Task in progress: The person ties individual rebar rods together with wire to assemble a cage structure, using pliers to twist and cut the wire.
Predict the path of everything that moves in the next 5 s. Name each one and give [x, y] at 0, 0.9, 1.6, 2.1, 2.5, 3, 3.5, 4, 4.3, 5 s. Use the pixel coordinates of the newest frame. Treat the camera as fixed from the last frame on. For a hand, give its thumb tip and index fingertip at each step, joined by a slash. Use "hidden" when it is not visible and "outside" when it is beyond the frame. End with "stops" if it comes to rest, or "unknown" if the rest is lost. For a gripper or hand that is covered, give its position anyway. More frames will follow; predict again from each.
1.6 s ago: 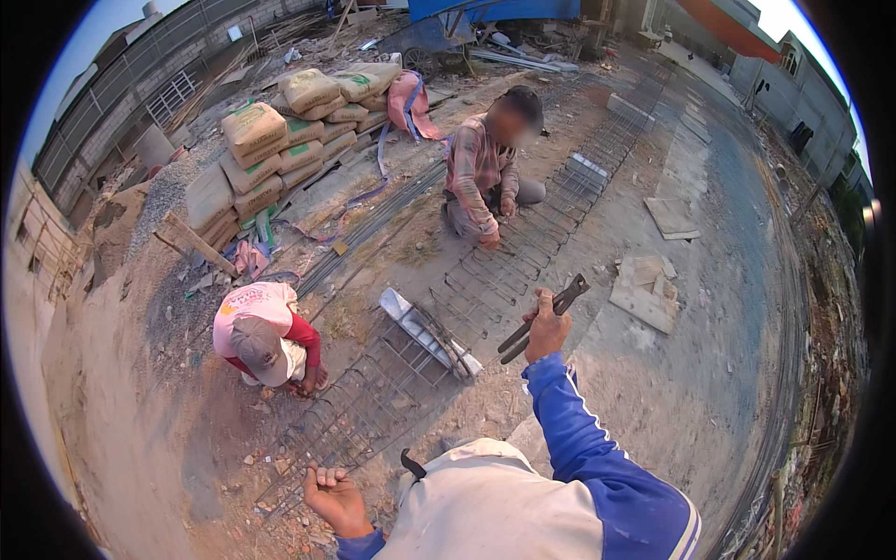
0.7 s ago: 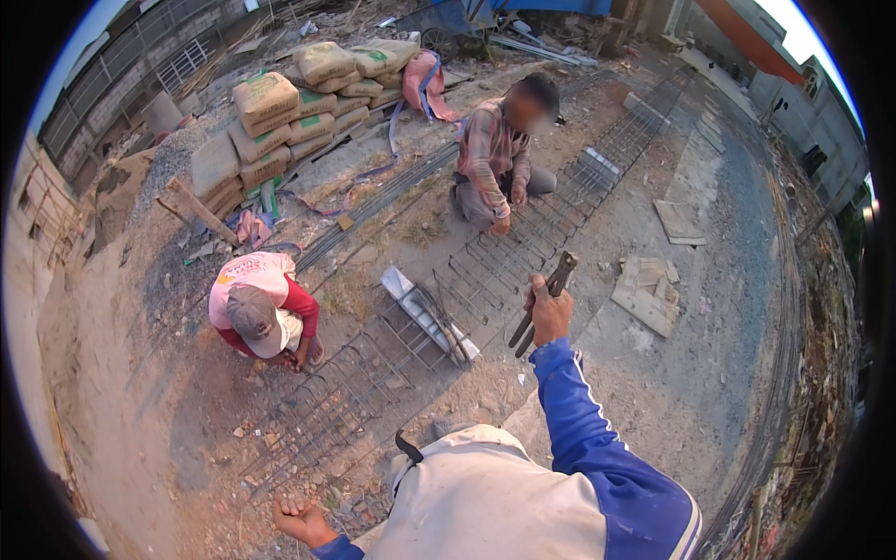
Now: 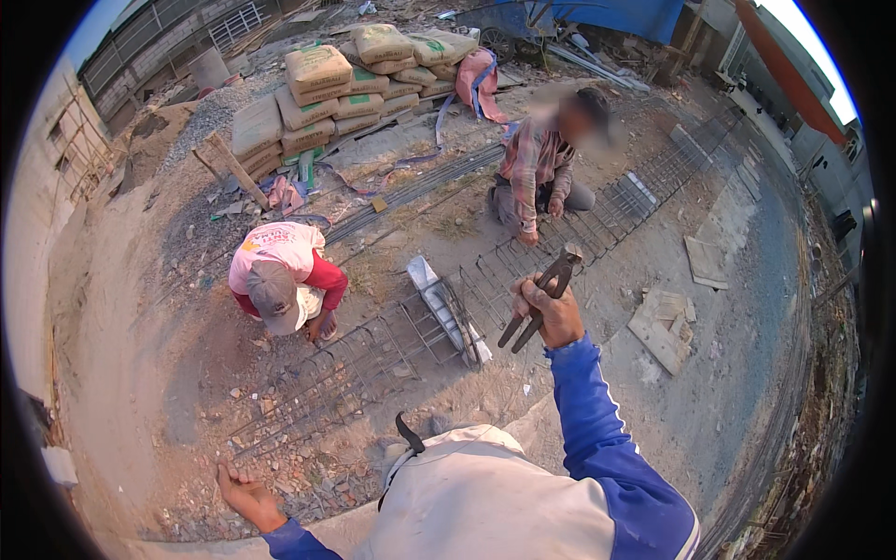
steel pincers with orange bands: [543, 294] [356, 376] [248, 418] [265, 471] [294, 454] [349, 395] [363, 403] [352, 409] [343, 403] [343, 403]
thin tie wire: [224, 463] [323, 356] [212, 406] [172, 461] [195, 447] [271, 420] [301, 441] [307, 435] [310, 422] [300, 413]
left hand: [217, 466]/[218, 457] [322, 364]/[327, 348] [179, 394]/[181, 383] [107, 437]/[107, 428] [129, 433]/[129, 425] [204, 419]/[206, 414] [278, 434]/[282, 433] [295, 435]/[298, 434] [296, 417]/[299, 416] [294, 409]/[298, 409]
right hand: [528, 285]/[517, 288] [345, 387]/[344, 386] [247, 433]/[255, 421] [272, 485]/[270, 480] [296, 475]/[300, 474] [352, 406]/[358, 404] [372, 407]/[367, 399] [355, 414]/[350, 405] [309, 418]/[316, 422] [301, 412]/[300, 412]

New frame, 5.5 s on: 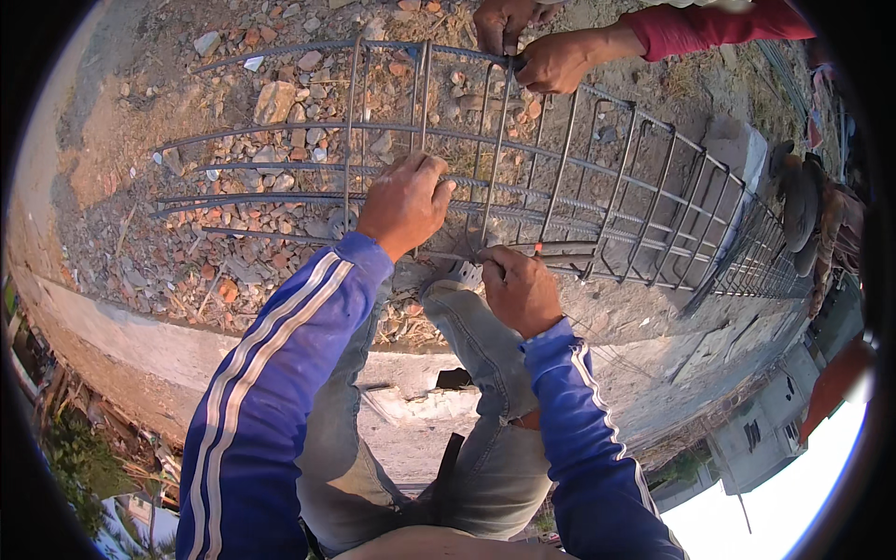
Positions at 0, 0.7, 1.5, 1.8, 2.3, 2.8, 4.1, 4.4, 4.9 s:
thin tie wire: [469, 249] [485, 234] [566, 173] [572, 176] [582, 174] [549, 221] [576, 215] [560, 207] [521, 148]
left hand: [448, 188]/[440, 167] [483, 154]/[473, 145] [470, 167]/[463, 157] [468, 160]/[460, 151] [481, 151]/[471, 142] [552, 255]/[542, 216] [550, 219]/[538, 214] [550, 204]/[541, 197] [520, 159]/[521, 169]
right hand: [490, 268]/[485, 261] [495, 296]/[494, 275] [647, 207]/[646, 205] [652, 209]/[649, 208] [681, 205]/[681, 205] [542, 244]/[545, 237] [591, 238]/[596, 229] [584, 226]/[586, 215] [541, 160]/[535, 148]

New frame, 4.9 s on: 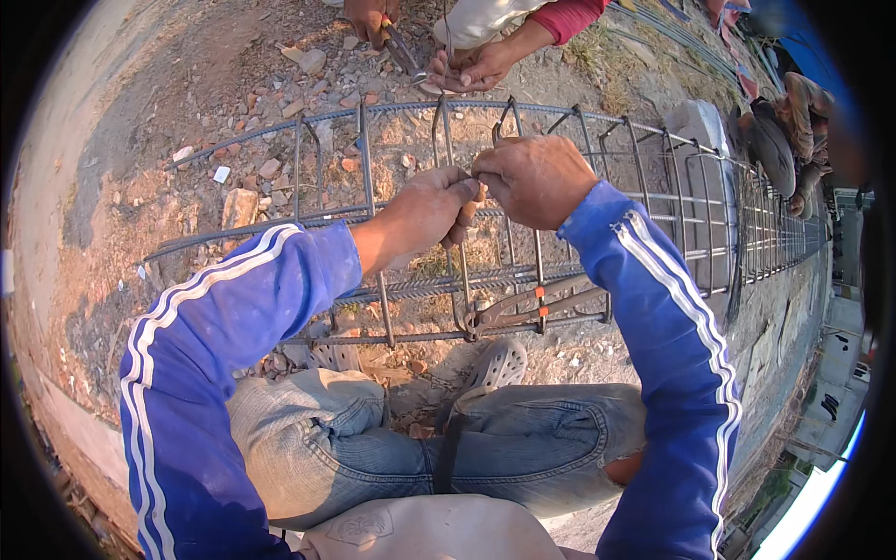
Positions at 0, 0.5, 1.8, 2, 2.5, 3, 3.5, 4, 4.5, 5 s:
thin tie wire: [473, 178] [495, 179] [458, 206] [444, 202] [443, 203] [451, 201] [462, 202] [471, 224] [474, 226] [430, 185]
left hand: [476, 189]/[483, 205] [479, 197]/[469, 195] [449, 218]/[439, 231] [429, 196]/[421, 196] [440, 211]/[425, 203] [444, 179]/[454, 208] [460, 182]/[463, 206] [460, 220]/[439, 228] [456, 221]/[447, 221] [413, 174]/[406, 182]
right hand: [498, 180]/[489, 174] [529, 186]/[524, 182] [477, 199]/[476, 198] [463, 202]/[466, 197] [452, 212]/[465, 205] [458, 208]/[463, 202] [456, 234]/[469, 199] [490, 239]/[491, 234] [485, 241]/[502, 238] [566, 313]/[535, 288]

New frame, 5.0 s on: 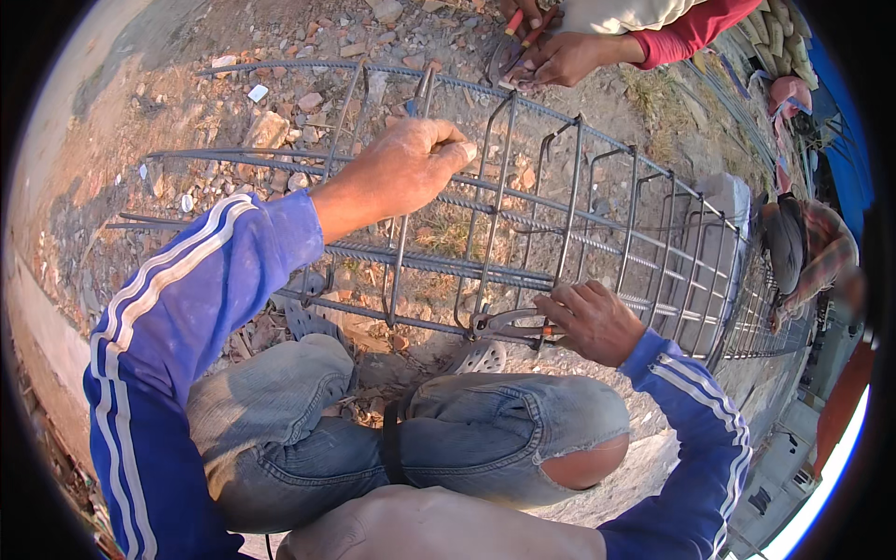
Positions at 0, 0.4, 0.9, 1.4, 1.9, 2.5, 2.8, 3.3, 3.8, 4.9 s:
steel pincers with orange bands: [539, 325] [639, 296] [578, 169] [550, 188] [540, 199] [538, 206] [527, 224] [550, 223] [573, 252] [557, 224]
thin tie wire: [483, 171] [501, 206] [553, 218] [544, 232] [536, 233] [525, 229] [504, 220] [513, 219] [519, 225] [509, 216]
left hand: [472, 155]/[458, 160] [489, 183]/[503, 226] [554, 228]/[568, 219] [559, 240]/[577, 235] [560, 242]/[578, 233] [549, 232]/[565, 235] [536, 205]/[562, 207] [552, 190]/[568, 201] [569, 208]/[586, 233] [559, 182]/[578, 205]
right hand: [565, 334]/[545, 301] [644, 346]/[644, 304] [641, 186]/[594, 138] [587, 202]/[558, 162] [594, 216]/[573, 177] [588, 227]/[577, 188] [558, 253]/[574, 250] [631, 268]/[614, 206] [631, 297]/[630, 269] [648, 270]/[647, 239]

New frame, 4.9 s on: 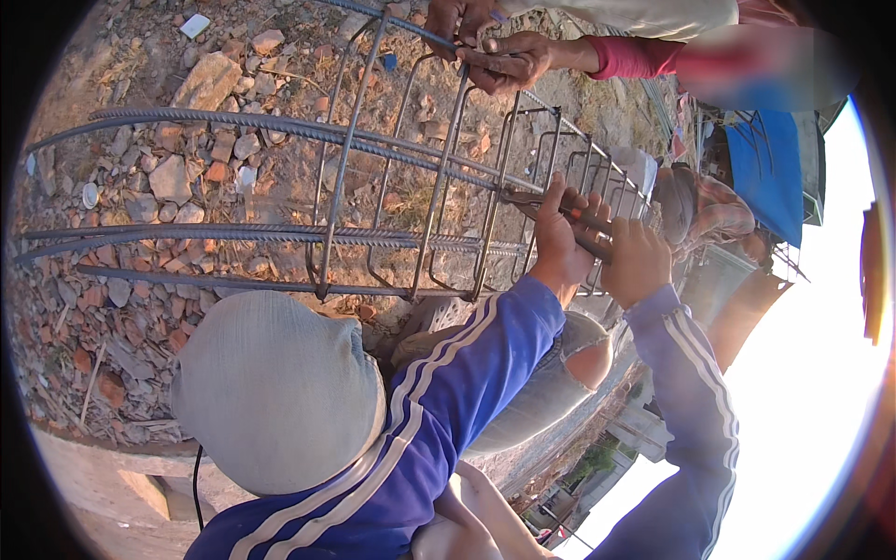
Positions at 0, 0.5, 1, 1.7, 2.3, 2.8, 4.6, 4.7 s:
steel pincers with orange bands: [571, 221] [574, 226] [573, 246] [566, 212] stops
thin tie wire: [504, 197] [544, 201] [541, 193] [498, 140] [425, 162] [434, 131] [418, 140] [418, 140]
left hand: [555, 175]/[570, 198] [563, 198]/[574, 213] [551, 203]/[541, 207] [490, 151]/[486, 142] [442, 196]/[421, 173] [461, 178]/[439, 166] [410, 146]/[403, 130] [408, 143]/[398, 129]
right hand: [616, 251]/[618, 230] [585, 272]/[591, 266] [561, 271]/[559, 270] [532, 142]/[507, 119] [444, 148]/[424, 143] [420, 132]/[415, 121] [427, 161]/[431, 152] [423, 158]/[436, 153]

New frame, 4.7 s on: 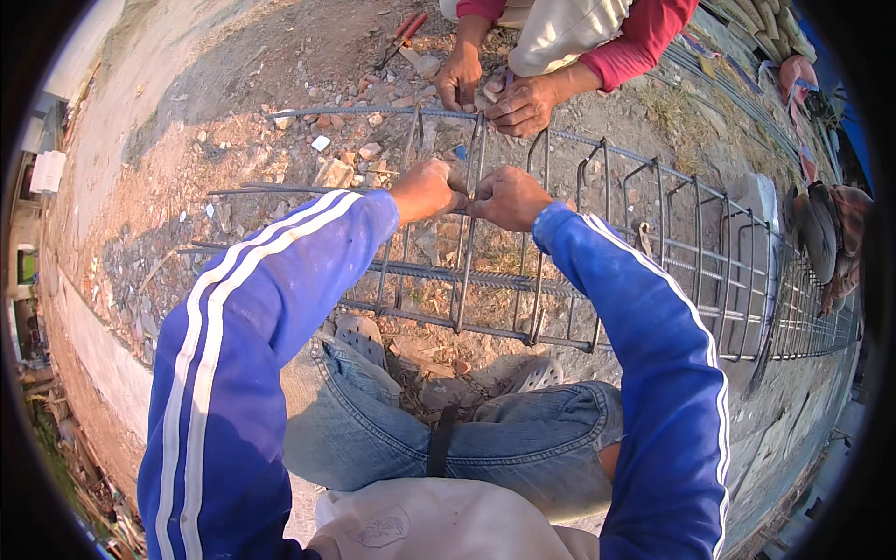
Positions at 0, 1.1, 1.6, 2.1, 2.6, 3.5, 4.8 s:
steel pincers with orange bands: [644, 245] [644, 245] [644, 245] [644, 245] [644, 245] [644, 245] [663, 276]
thin tie wire: [469, 200] [479, 212] [479, 198] [474, 189] [488, 210] [485, 194] [489, 215]
left hand: [461, 203]/[458, 196] [490, 207]/[474, 223] [501, 184]/[479, 214] [488, 168]/[474, 219] [475, 216]/[453, 216] [451, 211]/[461, 208] [504, 206]/[523, 231]
right hand: [469, 211]/[488, 209] [477, 228]/[496, 210] [471, 229]/[498, 202] [473, 221]/[487, 208] [514, 217]/[518, 214] [492, 197]/[506, 187] [659, 315]/[670, 305]

